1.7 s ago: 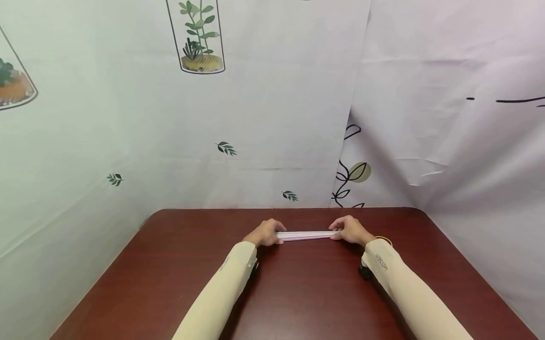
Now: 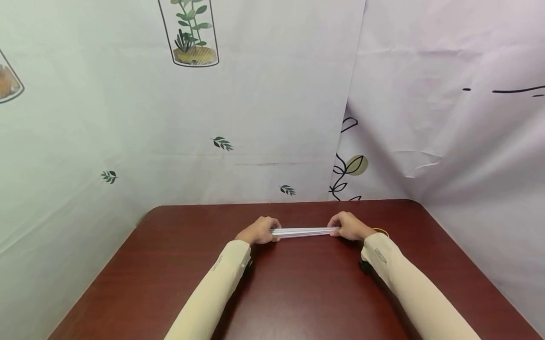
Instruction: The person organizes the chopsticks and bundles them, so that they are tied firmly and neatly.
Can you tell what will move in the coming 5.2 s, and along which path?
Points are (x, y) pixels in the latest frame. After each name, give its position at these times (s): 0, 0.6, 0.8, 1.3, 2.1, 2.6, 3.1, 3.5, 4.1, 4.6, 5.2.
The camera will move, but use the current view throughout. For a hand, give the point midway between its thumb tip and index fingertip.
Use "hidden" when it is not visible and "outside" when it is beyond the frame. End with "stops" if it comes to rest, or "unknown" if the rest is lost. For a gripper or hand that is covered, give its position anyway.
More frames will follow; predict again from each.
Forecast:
bundle of pastel chopsticks: (305, 231) (306, 232) (306, 233) (306, 234) (305, 226) (306, 224) (305, 223) (308, 224) (310, 226) (309, 223) (308, 215)
left hand: (276, 238) (275, 238) (275, 237) (276, 238) (272, 233) (276, 229) (277, 228) (280, 231) (282, 236) (280, 235) (281, 227)
right hand: (328, 235) (329, 236) (330, 236) (331, 237) (330, 229) (325, 228) (326, 227) (327, 226) (330, 229) (330, 224) (325, 215)

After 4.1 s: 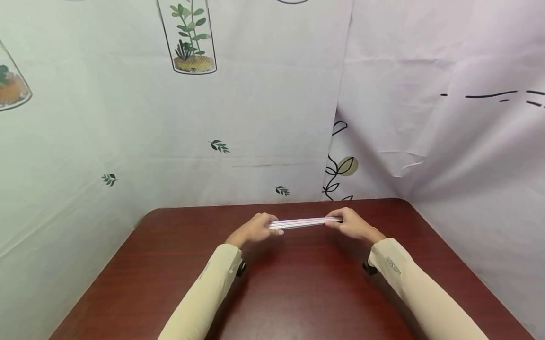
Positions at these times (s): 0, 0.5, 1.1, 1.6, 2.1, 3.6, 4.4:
bundle of pastel chopsticks: (304, 223) (303, 220) (302, 212) (303, 209) (305, 204) (303, 200) (304, 196)
left hand: (277, 234) (276, 232) (276, 224) (277, 218) (279, 208) (281, 200) (277, 198)
right hand: (323, 225) (323, 221) (317, 212) (323, 209) (324, 205) (316, 199) (315, 196)

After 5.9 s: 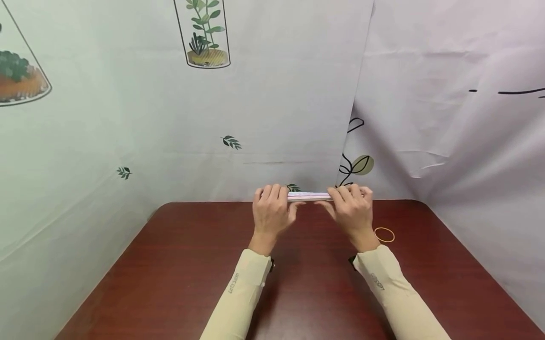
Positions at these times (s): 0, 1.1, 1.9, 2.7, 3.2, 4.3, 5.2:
yellow rubber band: (385, 234) (385, 234) (385, 234) (381, 235) hidden (358, 194) (330, 208)
right hand: (321, 196) (327, 204) (326, 200) (382, 235) (374, 211) (350, 187) (326, 208)

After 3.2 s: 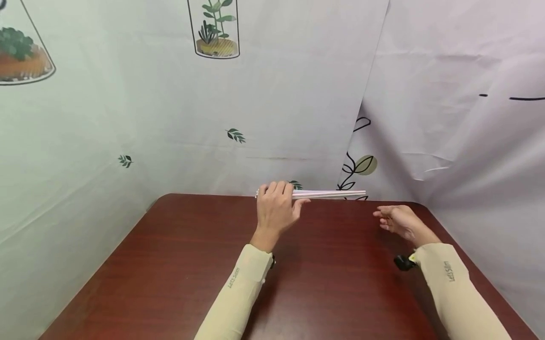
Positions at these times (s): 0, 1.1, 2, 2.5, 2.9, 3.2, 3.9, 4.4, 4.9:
yellow rubber band: hidden (367, 192) (340, 205) (355, 196) (361, 189) (356, 192) (352, 195) (356, 201) (365, 192)
right hand: (377, 212) (356, 186) (333, 206) (349, 186) (355, 183) (346, 189) (343, 196) (344, 205) (363, 181)

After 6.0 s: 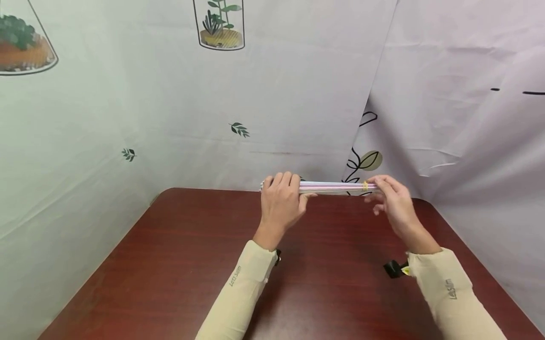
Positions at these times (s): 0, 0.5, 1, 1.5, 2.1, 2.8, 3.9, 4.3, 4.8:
bundle of pastel chopsticks: (321, 187) (323, 188) (325, 189) (326, 189) (329, 192) (331, 194) (333, 195) stops
yellow rubber band: (365, 186) (362, 188) (356, 189) (357, 190) (352, 193) (346, 195) stops
left hand: (301, 190) (300, 191) (305, 192) (306, 193) (310, 195) (315, 198) (312, 195) (319, 195) (309, 195)
right hand: (369, 182) (359, 191) (356, 194) (353, 194) (348, 199) (348, 201) (357, 195) (359, 204) (361, 202)

